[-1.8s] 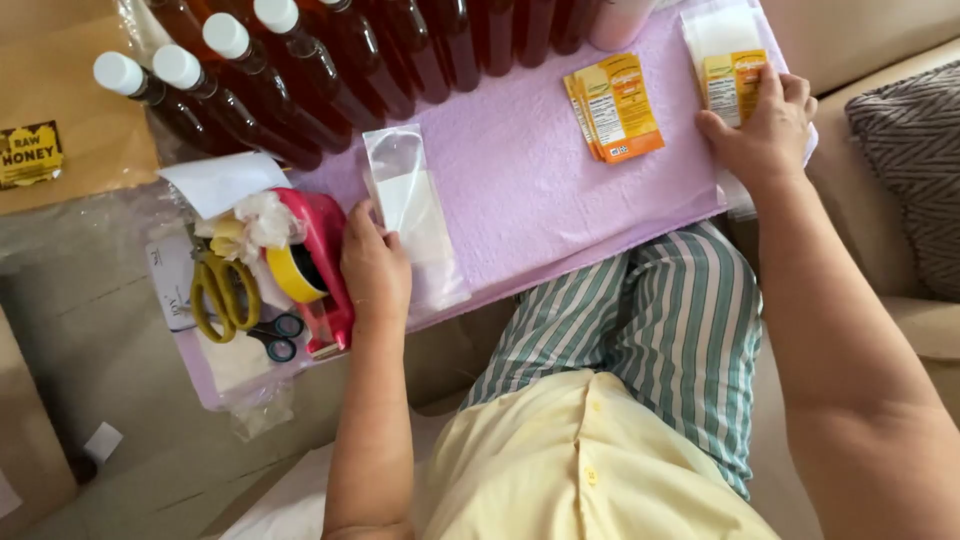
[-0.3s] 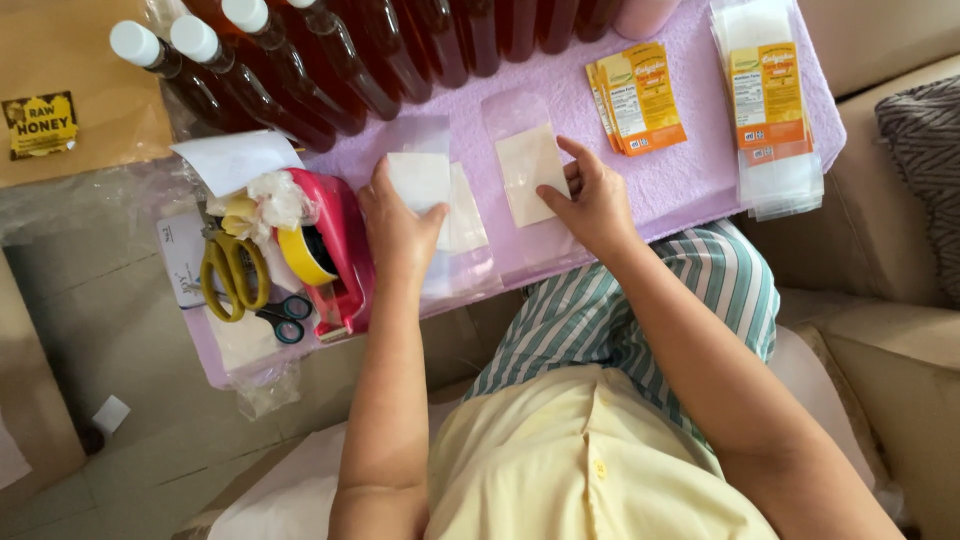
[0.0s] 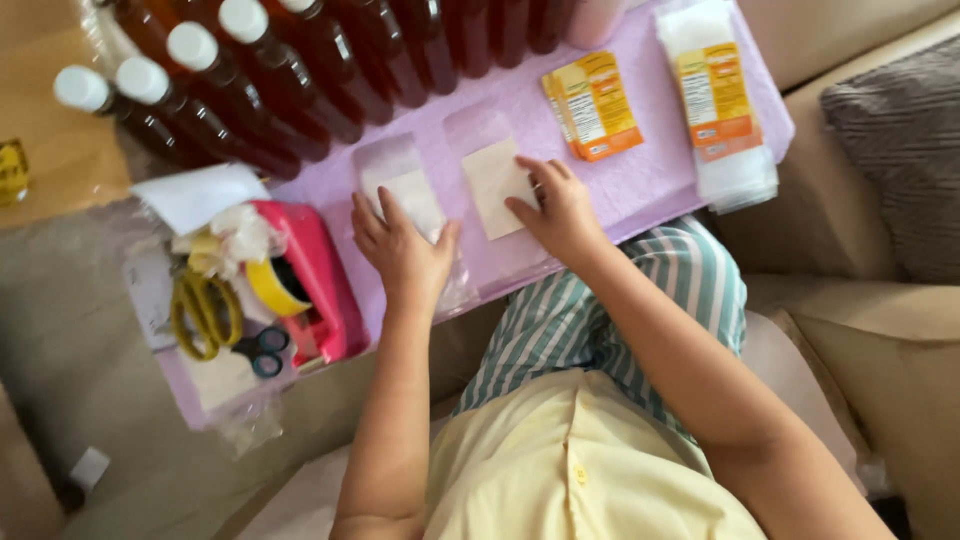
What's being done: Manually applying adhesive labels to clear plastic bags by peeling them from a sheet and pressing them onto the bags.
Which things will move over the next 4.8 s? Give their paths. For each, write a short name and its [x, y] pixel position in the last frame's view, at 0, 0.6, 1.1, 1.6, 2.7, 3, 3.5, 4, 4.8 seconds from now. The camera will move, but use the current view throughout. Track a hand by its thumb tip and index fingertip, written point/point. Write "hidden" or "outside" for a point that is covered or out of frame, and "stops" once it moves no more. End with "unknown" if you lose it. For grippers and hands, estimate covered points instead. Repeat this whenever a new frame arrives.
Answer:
clear plastic bag with white panel: [408, 207] [379, 217] stops
yellow and orange label: [598, 105] [595, 101] [560, 151] [541, 240] [532, 255] [529, 250] [533, 258] stops
left hand: [455, 230]/[381, 188] [411, 229]/[368, 196] [473, 202]/[455, 168] [500, 212]/[502, 203] [494, 232]/[496, 231] [487, 232]/[493, 233] [490, 238]/[498, 238] stops
right hand: [511, 200]/[518, 158] [594, 108]/[623, 79] [560, 138]/[575, 128] [493, 204]/[503, 193] [501, 232]/[511, 222] stops

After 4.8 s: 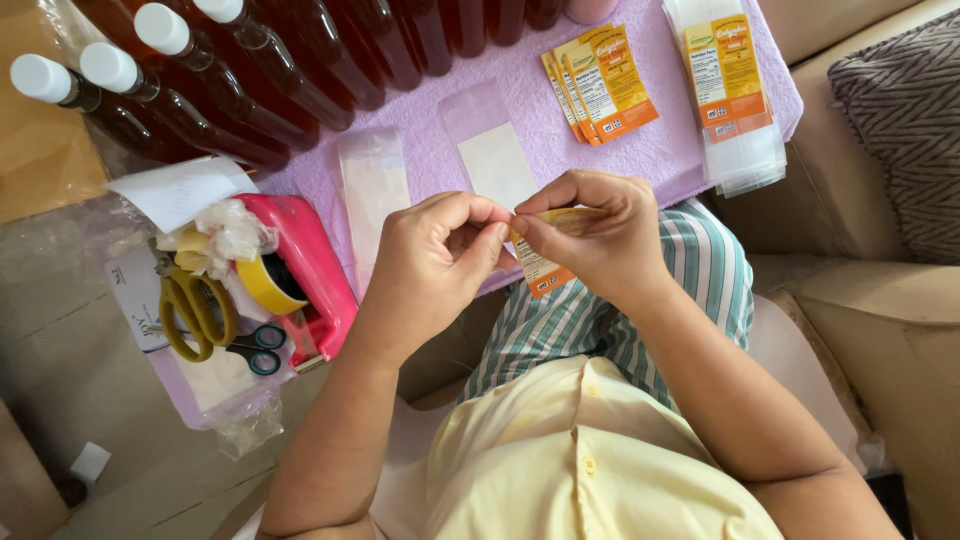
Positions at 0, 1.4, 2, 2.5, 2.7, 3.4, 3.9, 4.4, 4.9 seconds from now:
yellow and orange label: [549, 249] [553, 244] [563, 266] [560, 268] [557, 270] [556, 267] [546, 263] [510, 216] [464, 203]
left hand: [502, 226]/[512, 229] [497, 223]/[508, 228] [507, 246]/[517, 259] [505, 251]/[516, 257] [503, 249]/[512, 259] [494, 259]/[505, 268] [487, 243]/[490, 254] [476, 234]/[480, 239] [470, 242]/[474, 246]
right hand: [514, 225]/[522, 217] [521, 226]/[529, 221] [512, 250]/[523, 242] [512, 256]/[523, 241] [508, 257]/[522, 242] [505, 262]/[517, 247] [503, 249]/[513, 238] [501, 212]/[573, 127] [496, 237]/[493, 188]

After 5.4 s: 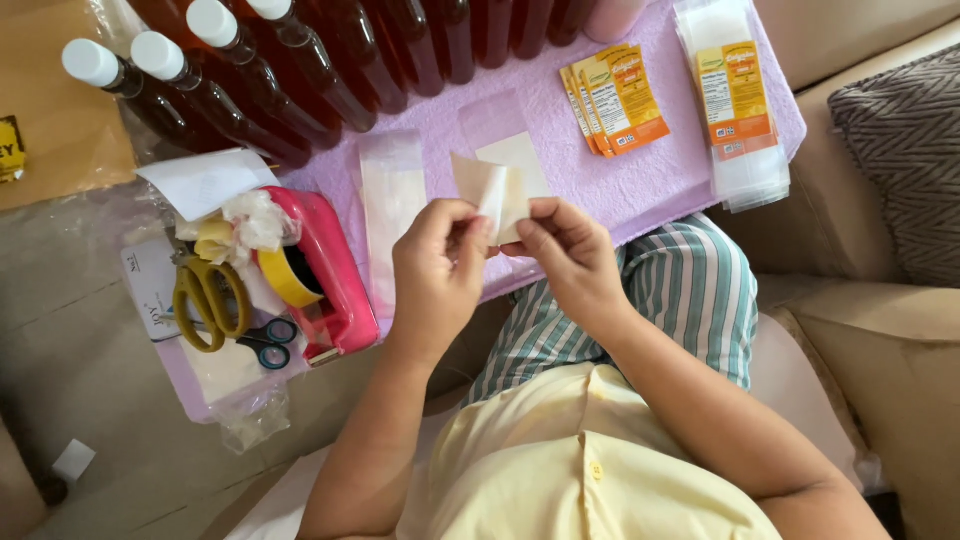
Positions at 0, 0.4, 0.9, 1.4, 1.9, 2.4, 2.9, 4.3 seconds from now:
yellow and orange label: [506, 201] [508, 199] [512, 232] [515, 207] [516, 174] stops
white label backing paper: [477, 192] [473, 195] [477, 229] hidden hidden hidden hidden hidden
left hand: [482, 218]/[477, 218] [466, 208]/[458, 194] [488, 235]/[490, 216] [496, 208]/[489, 207] [499, 202]/[498, 175] [503, 210]/[500, 178] [503, 211]/[501, 180] [502, 214]/[488, 166]
right hand: [522, 228]/[514, 216] [525, 224]/[511, 207] [505, 248]/[533, 178] [518, 193]/[524, 195] [538, 190]/[535, 158] [535, 194]/[536, 164] stops

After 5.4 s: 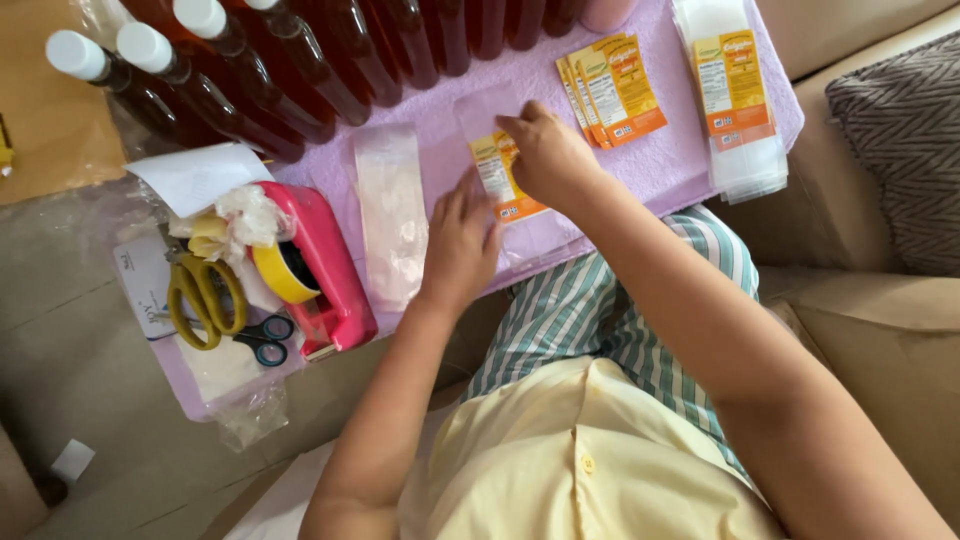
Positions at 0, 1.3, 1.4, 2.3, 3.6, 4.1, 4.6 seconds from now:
clear plastic bag with white panel: [504, 170] [504, 170] [504, 170] [695, 81] [739, 88] stops
clear plastic bag with white panel: [391, 214] [391, 214] [391, 214] [391, 214] [521, 160] stops
yellow and orange label: [506, 175] [500, 173] [500, 173] [693, 77] [741, 86] stops
yellow and orange label: [622, 89] [622, 89] [622, 89] [622, 89] [597, 136] [627, 87] [550, 201]
white label backing paper: hidden [213, 110] [172, 128] [221, 177] stops
left hand: [502, 222]/[500, 197] [203, 198]/[211, 183] [172, 187]/[180, 178] [398, 231]/[360, 188] [515, 168]/[492, 142] [519, 191]/[512, 170] [510, 175]/[509, 174]
right hand: [522, 159]/[498, 124] [492, 185]/[482, 162] [488, 198]/[479, 155] [706, 86]/[722, 36] [598, 144]/[614, 117] [658, 75]/[650, 73] [558, 196]/[548, 189]

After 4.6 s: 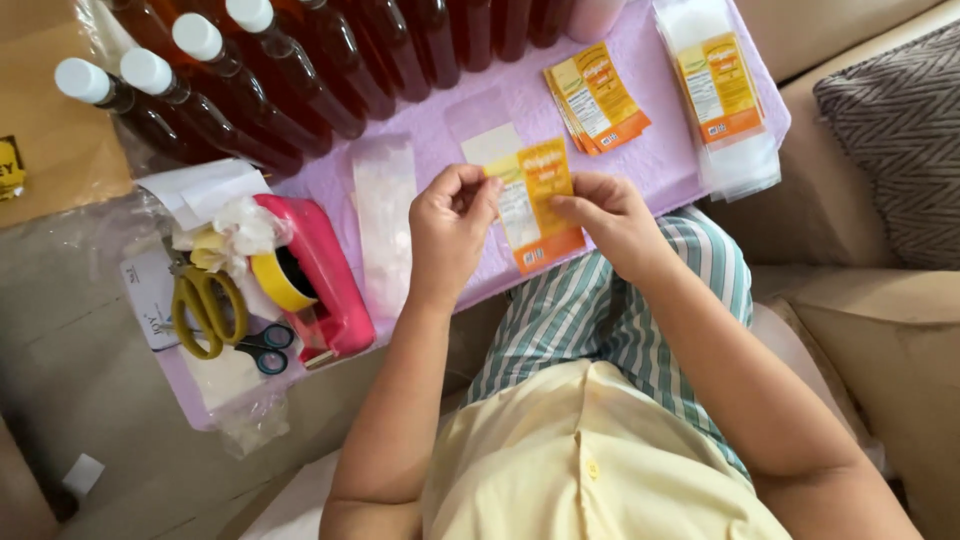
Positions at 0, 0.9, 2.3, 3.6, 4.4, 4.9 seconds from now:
yellow and orange label: [535, 206] [561, 262] [561, 260] [545, 235] [504, 188] [518, 197]
left hand: [494, 181]/[494, 181] [513, 240]/[519, 236] [507, 235]/[513, 238] [508, 233]/[513, 242] [503, 220]/[498, 221] [477, 210]/[465, 205]
right hand: [540, 201]/[530, 194] [519, 239]/[529, 228] [527, 244]/[535, 237] [518, 231]/[561, 157] [527, 216]/[524, 201] [534, 219]/[526, 214]

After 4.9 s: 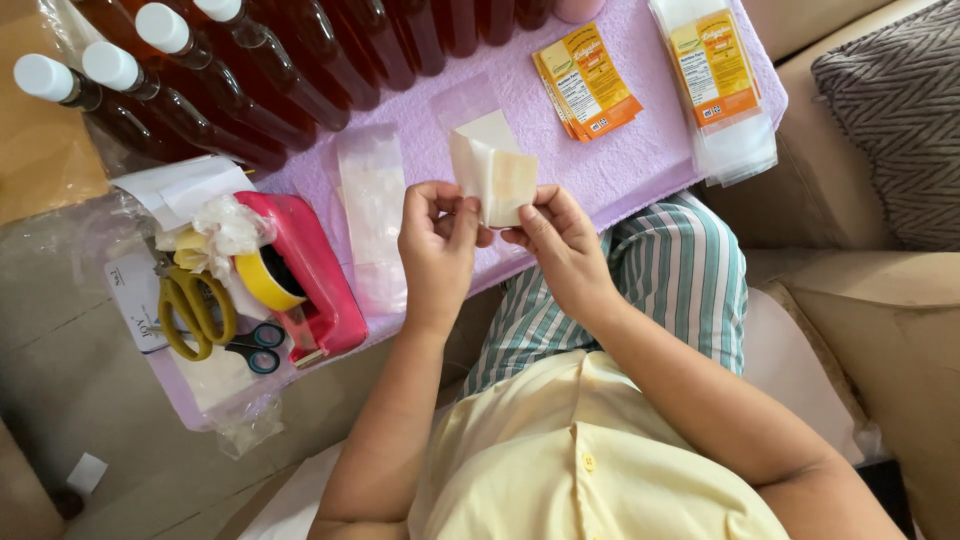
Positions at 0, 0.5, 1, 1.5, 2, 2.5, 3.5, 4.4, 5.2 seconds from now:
yellow and orange label: [510, 186] [492, 219] [502, 202] [493, 151] [493, 156] [495, 158] [496, 160] [486, 150] [466, 148]
white label backing paper: [474, 174] [485, 214] hidden hidden hidden hidden hidden hidden hidden
left hand: [467, 200]/[455, 195] [473, 227]/[478, 204] [483, 197]/[474, 199] [476, 173]/[473, 154] [489, 193]/[478, 159] [487, 196]/[477, 159] [485, 196]/[471, 151] [492, 199]/[489, 154] [475, 162]/[473, 162]
right hand: [526, 209]/[518, 204] [498, 237]/[512, 189] [502, 185]/[514, 190] [512, 162]/[515, 137] [516, 171]/[516, 141] [516, 171]/[515, 140] [519, 170]/[509, 142] [506, 173]/[492, 107] [467, 141]/[468, 136]

